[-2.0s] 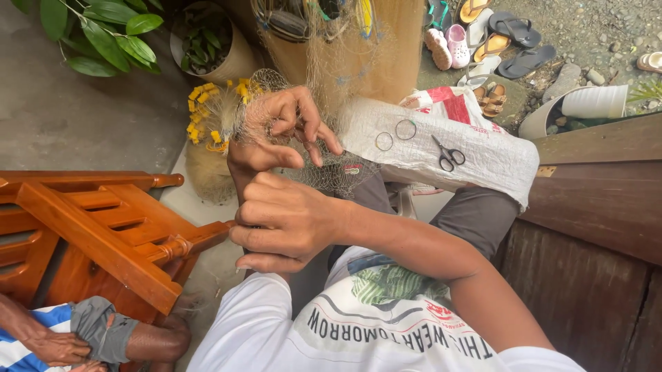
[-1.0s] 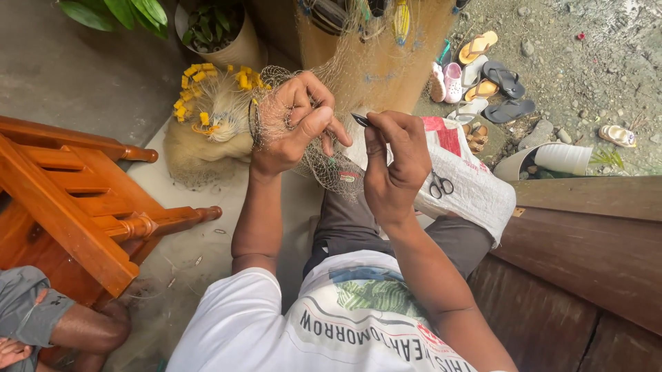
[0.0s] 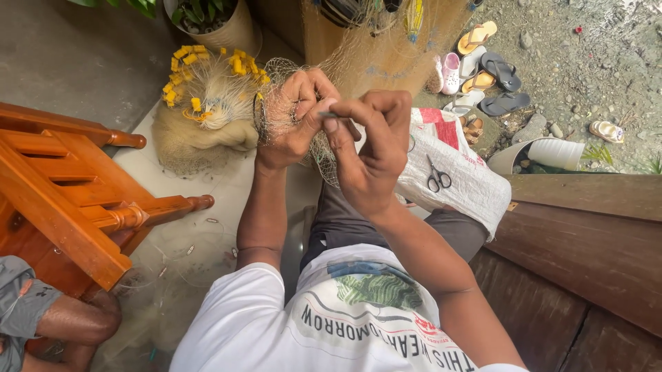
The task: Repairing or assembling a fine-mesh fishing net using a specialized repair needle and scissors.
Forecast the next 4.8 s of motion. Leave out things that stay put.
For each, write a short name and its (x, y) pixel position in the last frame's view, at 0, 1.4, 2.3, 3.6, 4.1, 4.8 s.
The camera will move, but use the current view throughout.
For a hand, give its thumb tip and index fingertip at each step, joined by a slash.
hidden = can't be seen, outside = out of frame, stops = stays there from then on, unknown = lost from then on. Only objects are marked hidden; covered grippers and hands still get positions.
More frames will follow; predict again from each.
black netting needle: (331, 115) (360, 162) hidden (341, 106) (332, 117) hidden
left hand: (326, 103)/(301, 124) (333, 123)/(292, 113) (326, 125)/(287, 108) (312, 113)/(277, 112) (323, 114)/(287, 112) (314, 124)/(285, 119)
right hand: (330, 113)/(334, 101) (370, 164)/(365, 154) (338, 169)/(332, 164) (346, 110)/(339, 102) (340, 120)/(337, 107) (409, 151)/(404, 139)

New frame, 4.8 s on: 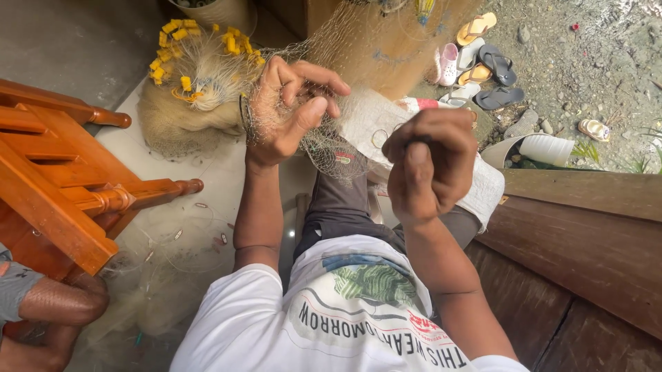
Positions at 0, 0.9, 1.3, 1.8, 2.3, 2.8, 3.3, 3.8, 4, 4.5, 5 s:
fine-mesh fishing net: (323, 143) (312, 142) (313, 143) (313, 143) (313, 143) (317, 145) (321, 135) (323, 140) (326, 140) (326, 141) (320, 156)
black netting needle: hidden (381, 112) (382, 115) (389, 105) (390, 114) (407, 115) (328, 161) (338, 110) (338, 99) (335, 101) (331, 127)
left hand: (319, 107)/(288, 100) (336, 96)/(296, 98) (337, 99)/(294, 99) (336, 99)/(292, 98) (334, 103)/(293, 106) (333, 97)/(294, 101) (316, 100)/(297, 96) (335, 94)/(300, 99) (333, 85)/(299, 99) (322, 81)/(287, 107) (326, 113)/(285, 127)
right hand: (427, 144)/(423, 131) (350, 114)/(353, 97) (352, 114)/(352, 109) (362, 114)/(359, 112) (367, 125)/(362, 124) (378, 114)/(381, 105) (342, 169)/(336, 150) (342, 117)/(342, 96) (352, 119)/(355, 98) (432, 177)/(434, 166) (432, 177)/(437, 164)

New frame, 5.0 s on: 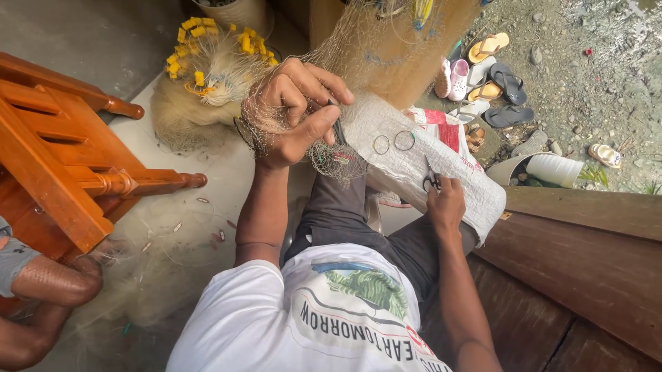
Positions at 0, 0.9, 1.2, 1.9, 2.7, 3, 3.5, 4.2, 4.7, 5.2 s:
fine-mesh fishing net: (326, 153) (285, 122) (276, 121) (279, 123) (286, 124) (286, 124) (292, 124) (364, 120) (364, 122) (319, 122)
black netting needle: (338, 126) (335, 93) (329, 90) (336, 96) (344, 99) (346, 99) (339, 117) (359, 103) (362, 105) (337, 99)
black-handled scissors: (431, 177) (398, 177) (352, 128) (348, 122) (350, 121) (352, 121) (444, 139) (463, 181) (453, 180) (453, 180)
left hand: (335, 112)/(295, 122) (349, 97)/(305, 116) (342, 94)/(300, 110) (346, 99)/(304, 119) (354, 104)/(309, 122) (354, 106)/(309, 125) (342, 96)/(299, 114) (346, 70)/(309, 82) (349, 75)/(313, 88) (325, 71)/(285, 80)
right hand: (432, 189)/(439, 176) (399, 193)/(415, 158) (354, 159)/(368, 121) (349, 149)/(366, 113) (348, 147)/(367, 111) (350, 148)/(370, 112) (432, 154)/(451, 137) (454, 189)/(460, 179) (423, 197)/(423, 185) (354, 166)/(372, 145)

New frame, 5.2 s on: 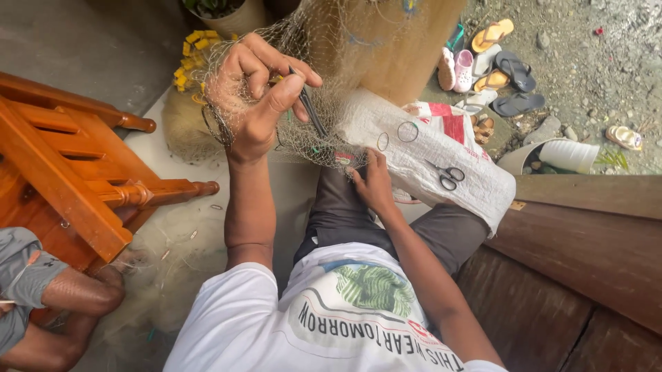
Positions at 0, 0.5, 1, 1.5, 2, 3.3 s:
fine-mesh fishing net: (308, 129) (304, 130) (300, 129) (285, 117) (264, 104) (270, 123)
black netting needle: (309, 106) (297, 105) (294, 103) (287, 97) (287, 91) (354, 49)
left hand: (294, 80)/(257, 92) (278, 76)/(242, 82) (276, 76)/(241, 86) (278, 70)/(248, 83) (283, 61)/(251, 73) (247, 77)/(223, 93)
right hand: (352, 170)/(369, 149) (351, 182)/(361, 167) (352, 185)/(355, 169) (348, 172)/(355, 152) (282, 112)/(292, 76) (312, 56)/(324, 60)

